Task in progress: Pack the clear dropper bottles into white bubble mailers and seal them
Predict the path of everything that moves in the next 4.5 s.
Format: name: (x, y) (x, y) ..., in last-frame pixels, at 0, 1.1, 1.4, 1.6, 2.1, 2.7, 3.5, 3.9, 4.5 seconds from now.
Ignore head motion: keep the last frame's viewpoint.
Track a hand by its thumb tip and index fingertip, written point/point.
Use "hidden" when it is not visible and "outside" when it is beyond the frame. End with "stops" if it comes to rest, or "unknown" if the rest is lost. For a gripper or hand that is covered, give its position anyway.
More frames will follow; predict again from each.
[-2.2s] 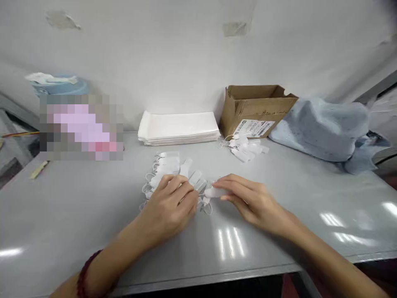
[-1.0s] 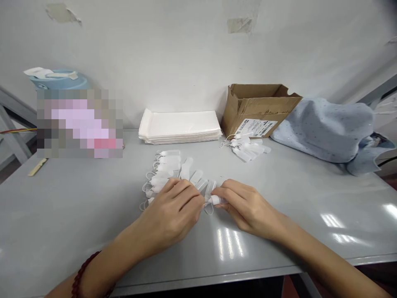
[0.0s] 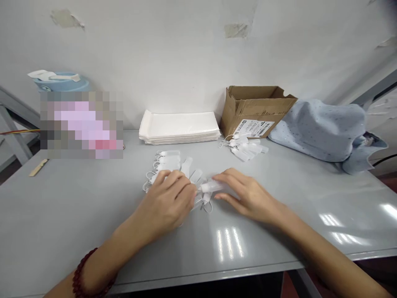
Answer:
clear dropper bottle: (239, 154) (234, 163) (224, 178) (223, 179) (224, 180) (224, 181) (223, 184) (224, 184) (229, 185)
left hand: (193, 191)/(193, 196) (184, 179)/(180, 189) (188, 183)/(191, 173) (185, 181)/(189, 171) (189, 187)/(191, 188) (191, 190)/(192, 194) (190, 189)/(196, 194) stops
right hand: (217, 195)/(212, 182) (235, 167)/(231, 161) (227, 181)/(223, 175) (226, 183)/(222, 176) (228, 183)/(224, 176) (228, 186)/(224, 178) (226, 190)/(221, 183) (227, 191)/(222, 184) (230, 190)/(223, 183)

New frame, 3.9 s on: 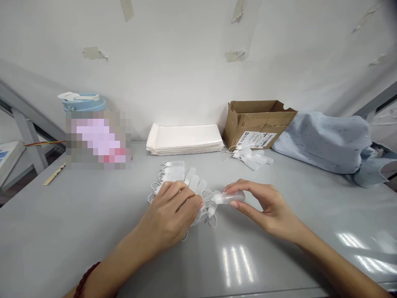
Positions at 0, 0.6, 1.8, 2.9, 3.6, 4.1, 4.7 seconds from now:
clear dropper bottle: (230, 197) (233, 198) (230, 203) (226, 203) (225, 205) (196, 166) (189, 180)
left hand: (196, 202)/(202, 207) (197, 203)/(203, 208) (199, 206)/(206, 213) (200, 208)/(207, 214) (204, 209)/(209, 222) (175, 186)/(183, 186) (176, 189)/(184, 193)
right hand: (233, 204)/(227, 196) (235, 203)/(229, 196) (234, 207)/(224, 201) (230, 203)/(223, 199) (228, 206)/(220, 203) (237, 179)/(234, 169) (249, 169)/(243, 163)

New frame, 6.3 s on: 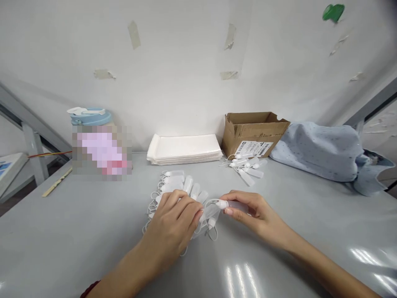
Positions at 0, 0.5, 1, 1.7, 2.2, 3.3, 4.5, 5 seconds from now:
clear dropper bottle: (233, 206) (230, 212) (231, 214) (231, 214) (232, 216) (230, 221) (225, 220) (227, 220)
left hand: (197, 210)/(204, 213) (197, 211)/(205, 216) (198, 212)/(206, 216) (198, 212)/(206, 217) (200, 217)/(207, 223) (203, 223)/(212, 228) stops
right hand: (223, 208)/(215, 204) (222, 217)/(213, 212) (222, 218)/(212, 213) (222, 217)/(213, 214) (224, 220)/(216, 218) (223, 227)/(213, 223) (222, 226)/(211, 220) (223, 226)/(212, 218)

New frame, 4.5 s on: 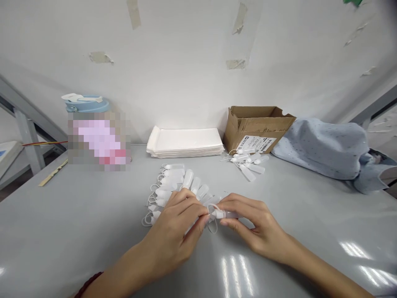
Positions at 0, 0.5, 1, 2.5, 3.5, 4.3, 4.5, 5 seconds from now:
clear dropper bottle: (247, 172) (247, 172) (247, 172) (251, 172) (245, 181) (233, 195) (231, 196) (231, 198)
left hand: (205, 216)/(212, 224) (207, 215)/(212, 223) (206, 213)/(210, 224) (189, 202)/(181, 215) (195, 203)/(184, 222) (199, 197)/(201, 209) (202, 195)/(203, 212) (202, 195)/(201, 217)
right hand: (224, 220)/(213, 214) (224, 220)/(214, 212) (225, 220)/(213, 213) (248, 174)/(244, 168) (243, 182)/(239, 182) (231, 198)/(223, 197) (231, 201)/(220, 197) (230, 203)/(218, 199)

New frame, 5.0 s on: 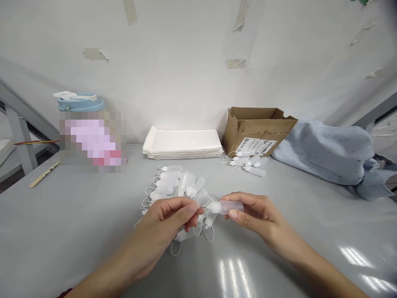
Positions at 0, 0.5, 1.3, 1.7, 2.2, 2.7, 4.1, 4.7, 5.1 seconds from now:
clear dropper bottle: (228, 207) (229, 213) (227, 214) (225, 216) (226, 219) (226, 218) hidden hidden hidden
clear dropper bottle: (256, 171) (256, 171) (256, 171) (256, 171) (256, 171) (256, 171) (258, 171) (253, 175) (238, 189)
left hand: (197, 201)/(196, 225) (198, 208)/(191, 233) (193, 204)/(195, 225) (198, 211)/(198, 228) (197, 211)/(196, 230) (189, 202)/(195, 226) (185, 199)/(177, 217) (181, 201)/(171, 225) (186, 203)/(191, 202)
right hand: (227, 211)/(215, 206) (228, 216)/(215, 205) (225, 217)/(211, 206) (224, 221)/(210, 210) (221, 223)/(208, 214) (222, 222)/(214, 212) (253, 171)/(250, 168) (252, 176)/(247, 174) (240, 193)/(230, 185)

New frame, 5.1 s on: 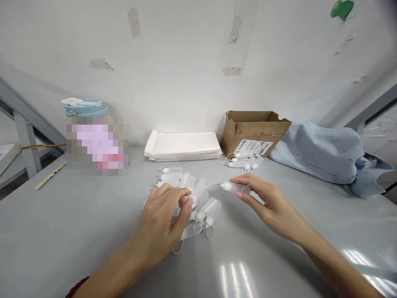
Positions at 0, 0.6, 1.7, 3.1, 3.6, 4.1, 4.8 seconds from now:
clear dropper bottle: (236, 188) (233, 197) (229, 204) (228, 211) (227, 212) (221, 213) (225, 215)
left hand: (187, 201)/(192, 200) (196, 211)/(202, 219) (202, 215)/(205, 223) (200, 217)/(209, 229) (200, 218)/(207, 230) (196, 219)/(205, 232) (195, 222)/(208, 228)
right hand: (238, 191)/(229, 184) (235, 202)/(224, 194) (234, 210)/(219, 200) (236, 215)/(219, 202) (234, 214)/(217, 203) (232, 217)/(213, 206) (233, 216)/(215, 207)

